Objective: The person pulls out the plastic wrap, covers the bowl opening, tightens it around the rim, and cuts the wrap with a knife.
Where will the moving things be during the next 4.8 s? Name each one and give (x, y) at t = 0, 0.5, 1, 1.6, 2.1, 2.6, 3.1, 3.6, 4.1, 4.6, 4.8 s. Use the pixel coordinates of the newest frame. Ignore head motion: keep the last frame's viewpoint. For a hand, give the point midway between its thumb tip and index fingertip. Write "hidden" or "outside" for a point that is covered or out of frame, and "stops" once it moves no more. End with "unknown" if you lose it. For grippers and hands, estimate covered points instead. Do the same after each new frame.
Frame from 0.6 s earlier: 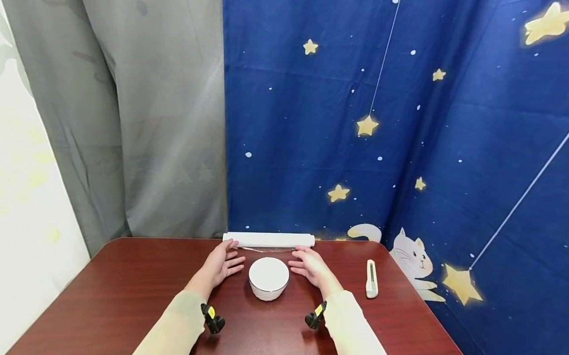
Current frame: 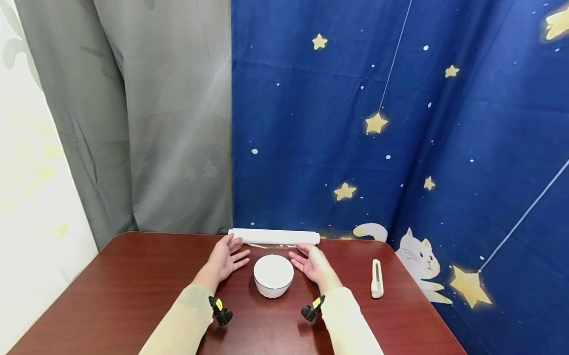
left hand: (231, 237) (231, 239) (226, 234) (235, 242) (237, 251) (235, 250) (236, 241) (235, 236) (233, 234) (232, 230) (232, 228)
right hand: (293, 246) (296, 247) (297, 241) (299, 241) (297, 247) (294, 250) (297, 242) (299, 237) (300, 234) (301, 230) (301, 228)

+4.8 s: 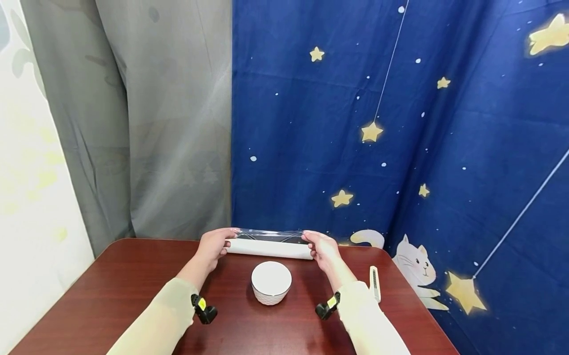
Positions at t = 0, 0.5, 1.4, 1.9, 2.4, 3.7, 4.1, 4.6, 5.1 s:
left hand: (231, 234) (232, 230) (229, 231) (227, 250) (223, 265) (221, 307) (216, 303) (224, 310) (224, 313)
right hand: (299, 234) (301, 230) (303, 234) (307, 251) (308, 268) (305, 312) (307, 309) (300, 302) (293, 307)

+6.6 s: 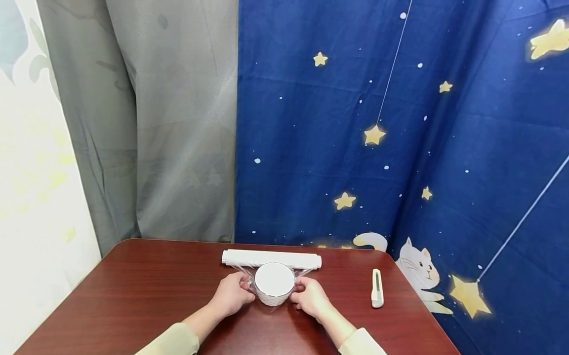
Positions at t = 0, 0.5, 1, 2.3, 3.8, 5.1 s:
white roll of plastic wrap: (271, 258) (271, 258) (272, 258) (271, 259) (272, 260) (283, 271)
left hand: (246, 292) (247, 279) (247, 278) (251, 288) (244, 285) (259, 289)
right hand: (285, 295) (288, 283) (286, 278) (285, 286) (288, 287) (277, 303)

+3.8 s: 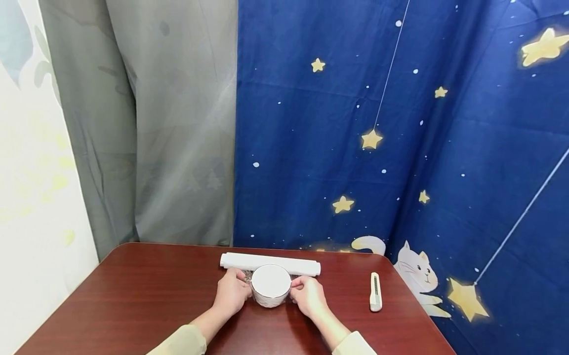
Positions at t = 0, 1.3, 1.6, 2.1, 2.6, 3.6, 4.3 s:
white roll of plastic wrap: (270, 263) (282, 274) (284, 279) (285, 278) (284, 278) (302, 294) (308, 295)
left hand: (242, 289) (257, 293) (259, 292) (256, 293) (257, 295) (255, 291) (255, 290)
right hand: (287, 290) (276, 306) (273, 308) (289, 285) (290, 279) (301, 299) (305, 291)

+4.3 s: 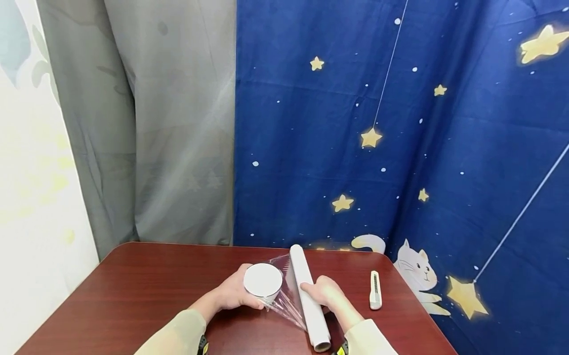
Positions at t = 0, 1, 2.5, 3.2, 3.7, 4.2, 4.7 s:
white roll of plastic wrap: (308, 294) (310, 294) (323, 293) stops
right hand: (304, 290) (306, 285) (317, 283) stops

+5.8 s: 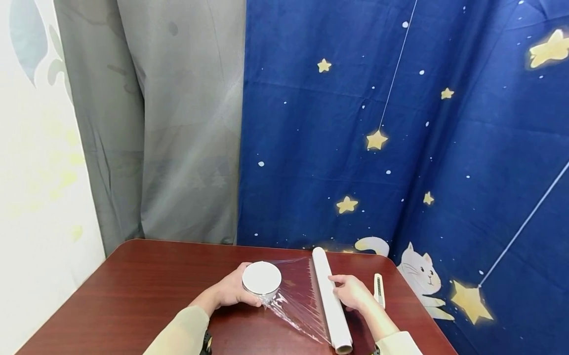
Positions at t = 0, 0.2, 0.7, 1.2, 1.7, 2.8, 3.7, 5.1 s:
cream utility knife: (379, 291) (379, 291) (379, 291) (379, 291) (377, 291) (367, 261) (363, 264) (360, 263)
right hand: (327, 285) (326, 283) (325, 284) (340, 281) (374, 293) (363, 262) (358, 263) (353, 261)

